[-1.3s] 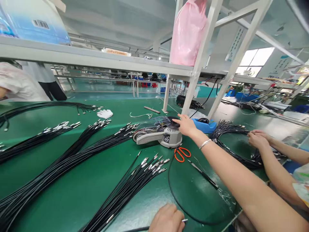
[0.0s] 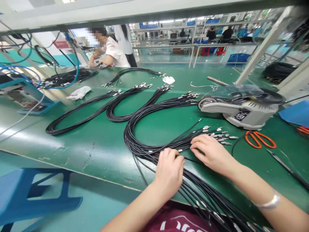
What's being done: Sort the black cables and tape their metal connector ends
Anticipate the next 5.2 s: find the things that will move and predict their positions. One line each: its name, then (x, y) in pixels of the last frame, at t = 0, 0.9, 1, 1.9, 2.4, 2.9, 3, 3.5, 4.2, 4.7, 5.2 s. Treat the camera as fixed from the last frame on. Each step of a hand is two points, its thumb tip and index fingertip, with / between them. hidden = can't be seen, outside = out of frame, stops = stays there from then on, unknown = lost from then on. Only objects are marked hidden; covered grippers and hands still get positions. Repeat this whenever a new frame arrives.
black cable with metal connector: (162, 157) (173, 171) (174, 168) (168, 166) (171, 165) (169, 165) (169, 164) (169, 162) (169, 162) (163, 160) (163, 162)
left hand: (183, 160)/(184, 160) (164, 177)/(167, 176) (163, 178)/(165, 177) (157, 172)/(160, 170) (144, 153)/(146, 151) (138, 158)/(141, 159) (140, 153)/(142, 157) (143, 154)/(144, 159) (136, 150)/(135, 156) (123, 147)/(130, 145) (126, 148)/(128, 149)
right hand: (194, 149)/(191, 149) (172, 154)/(162, 154) (171, 153)/(161, 151) (153, 153)/(155, 155) (154, 154)/(156, 156) (156, 155)/(158, 158) (156, 155)/(158, 159) (154, 155)/(156, 160) (155, 157)/(157, 161) (146, 155)/(147, 156) (138, 148)/(138, 150)

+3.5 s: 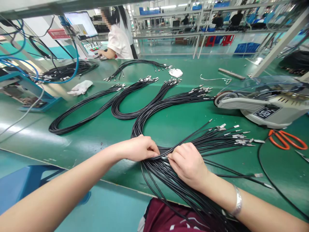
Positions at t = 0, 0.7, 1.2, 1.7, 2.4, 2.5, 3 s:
black cable with metal connector: hidden hidden hidden (145, 166) (148, 161) (149, 160) (152, 162)
left hand: (157, 156)/(158, 161) (150, 152)/(148, 158) (134, 148)/(141, 146) (138, 150)/(140, 151) (140, 146)/(144, 142) (139, 144)/(144, 141) (137, 138)/(137, 140)
right hand: (171, 157)/(172, 162) (171, 160)/(173, 164) (163, 159)/(163, 159) (150, 149)/(151, 151) (149, 146)/(146, 149) (148, 144)/(146, 147) (149, 148)/(147, 151)

